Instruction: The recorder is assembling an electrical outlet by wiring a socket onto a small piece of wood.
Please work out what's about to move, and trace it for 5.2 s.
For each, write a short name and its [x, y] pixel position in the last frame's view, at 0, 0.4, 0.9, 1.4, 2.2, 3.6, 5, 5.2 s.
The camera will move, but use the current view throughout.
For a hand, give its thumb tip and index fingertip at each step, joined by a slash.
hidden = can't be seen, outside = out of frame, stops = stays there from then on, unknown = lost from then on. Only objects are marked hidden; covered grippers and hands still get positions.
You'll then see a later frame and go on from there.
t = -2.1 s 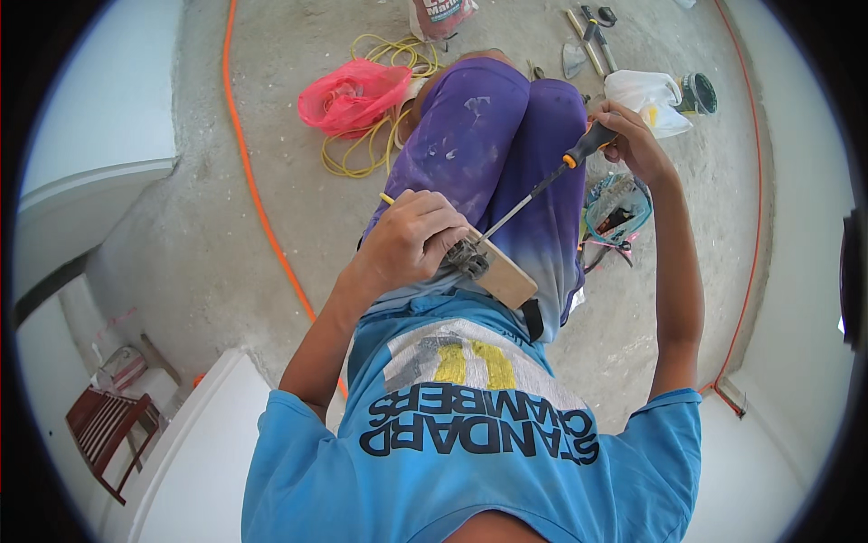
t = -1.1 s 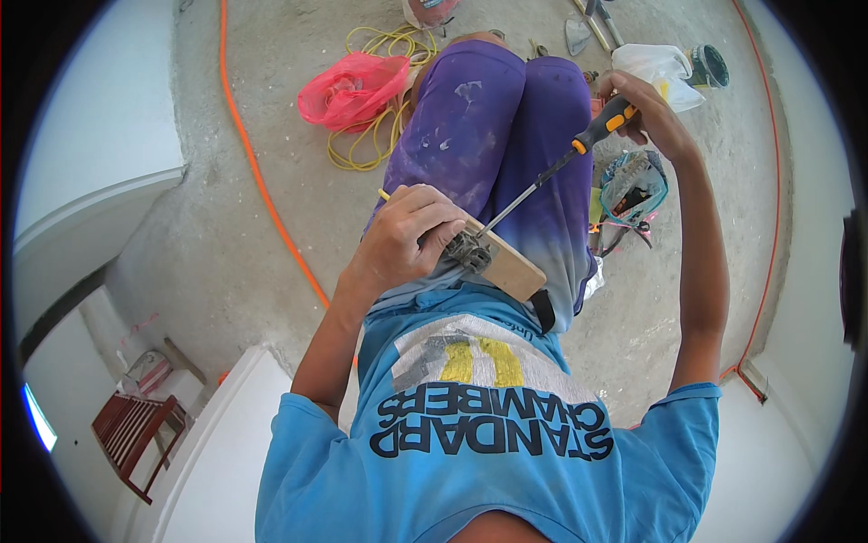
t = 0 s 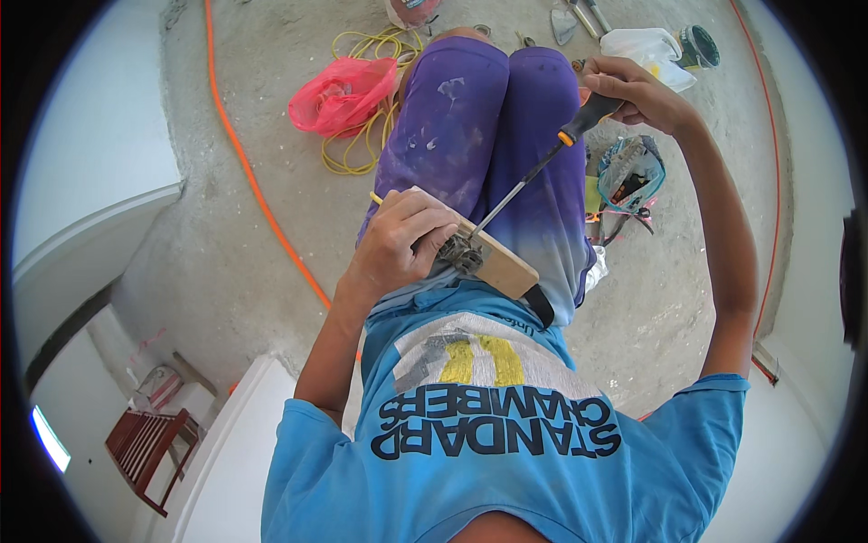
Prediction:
black and orange screwdriver: [553, 152] [552, 156] [553, 157] [562, 177] [578, 188] [574, 196] [500, 301] [497, 302]
wooden board with electrical socket: [477, 251] [473, 253] [473, 255] [472, 258] [471, 250] [470, 255] [481, 248] [482, 234]
yellow electrical wire: [377, 198] [380, 199] [383, 199] [387, 200] [393, 209] [397, 208] [357, 152] [357, 152]
left hand: [450, 226]/[451, 221] [449, 232]/[452, 227] [453, 235]/[456, 228] [453, 236]/[450, 231] [458, 240]/[448, 240] [458, 248]/[445, 247] [475, 206]/[468, 199] [485, 187]/[477, 180]
right hand: [585, 80]/[592, 91] [575, 98]/[595, 111] [578, 92]/[593, 103] [600, 160]/[628, 152] [627, 176]/[633, 165] [629, 174]/[622, 164] [539, 322]/[541, 293] [514, 280]/[530, 233]

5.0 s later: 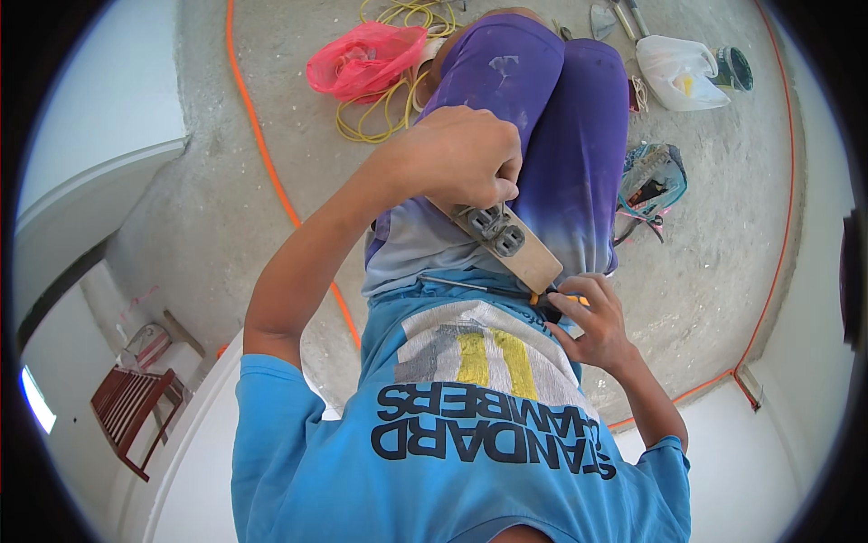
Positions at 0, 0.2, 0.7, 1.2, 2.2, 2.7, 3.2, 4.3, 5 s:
black and orange screwdriver: [513, 293] [514, 296] [514, 296] [514, 296] [591, 286] [587, 291] [590, 294] [537, 284] [527, 285]
wooden board with electrical socket: [502, 236] [503, 221] [518, 218] [482, 169] [498, 184] [498, 183] [497, 182] [491, 197] [485, 200]
yellow electrical wire: [380, 119] [380, 119] [380, 119] [380, 119] [380, 119] [380, 119] [380, 119] [380, 119] [395, 199]
left hand: [501, 191]/[494, 182] [514, 172]/[504, 164] [535, 171]/[506, 166] [456, 140]/[479, 167] [478, 176]/[487, 156] [481, 180]/[486, 154] [480, 183]/[483, 154] [461, 202]/[457, 196] [465, 234]/[458, 230]
right hand: [549, 318]/[556, 290] [532, 273]/[555, 227] [526, 248]/[529, 192] [545, 263]/[567, 234] [616, 328]/[613, 300] [617, 329]/[606, 310] [623, 330]/[613, 309] [553, 296]/[555, 269] [485, 246]/[482, 207]

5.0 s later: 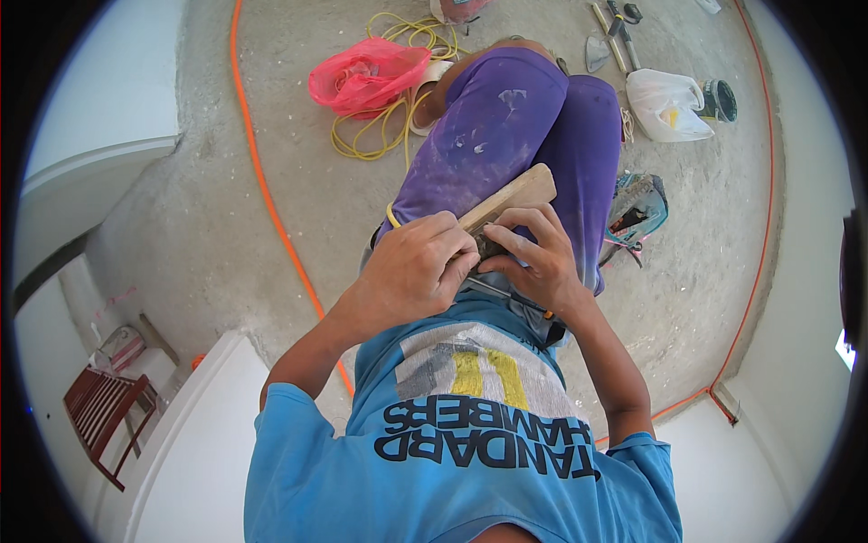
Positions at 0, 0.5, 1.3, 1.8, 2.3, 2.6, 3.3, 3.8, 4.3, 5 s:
yellow electrical wire: [393, 217] [384, 212] [404, 198] [374, 211] [407, 185] [399, 196] [382, 216] [378, 213] [387, 219] [379, 208]
left hand: [471, 256]/[464, 252] [457, 249]/[451, 248] [483, 232]/[478, 229] [438, 251]/[437, 249] [483, 219]/[483, 218] [469, 258]/[463, 255] [455, 261]/[453, 251] [438, 264]/[437, 260] [458, 276]/[460, 270] [451, 280]/[457, 265]
right hand: [485, 268]/[488, 231] [487, 272]/[490, 238] [489, 268]/[492, 249] [484, 265]/[493, 245] [486, 268]/[493, 248] [487, 267]/[494, 247] [470, 267]/[480, 258] [472, 296]/[474, 264] [479, 282]/[490, 268] [481, 280]/[491, 272]

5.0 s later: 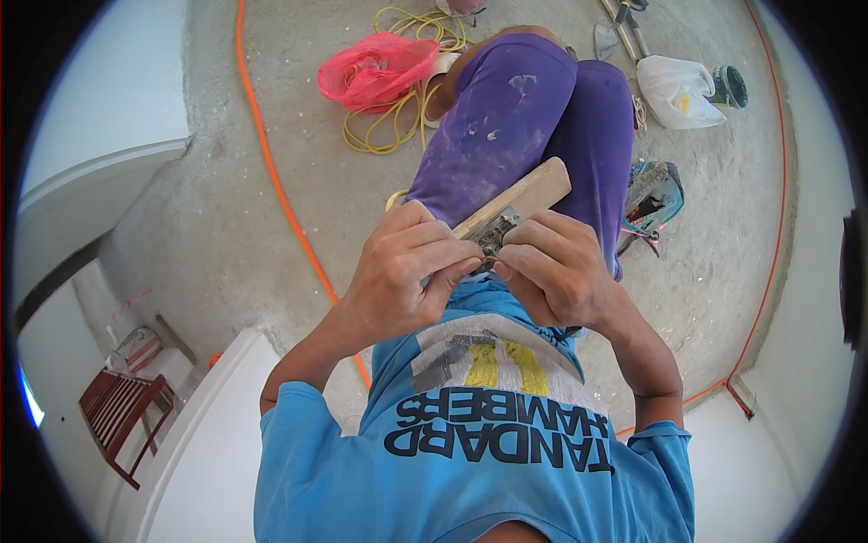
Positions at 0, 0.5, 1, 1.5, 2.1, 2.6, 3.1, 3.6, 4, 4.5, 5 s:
left hand: [468, 269]/[474, 254] [474, 272]/[480, 260] [477, 266]/[476, 258] [480, 255]/[478, 250] [477, 246]/[480, 242] [474, 240]/[479, 240] [470, 214]/[474, 216] [478, 208]/[483, 211] [474, 199]/[479, 204] stops
right hand: [499, 268]/[508, 260] [510, 279]/[503, 238] [504, 266]/[498, 250] [498, 245]/[490, 241] [495, 244]/[485, 237] [494, 236]/[485, 232] [492, 208]/[484, 214] [495, 207]/[492, 211] [498, 203]/[491, 203] [492, 205]/[487, 206] [487, 205]/[485, 211]

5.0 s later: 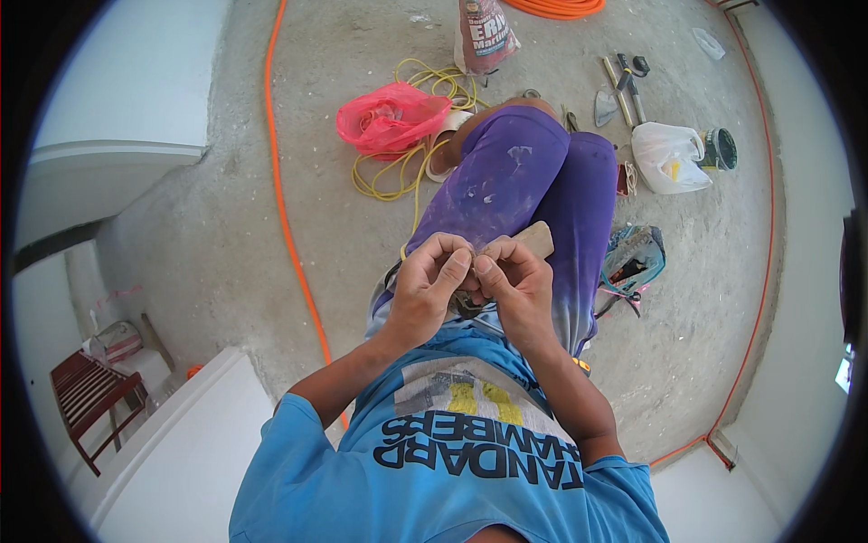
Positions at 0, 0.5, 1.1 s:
yellow electrical wire: [403, 250] [414, 236] [416, 229]
right hand: [479, 259]/[477, 263] [484, 260]/[481, 264] [481, 253]/[480, 244]

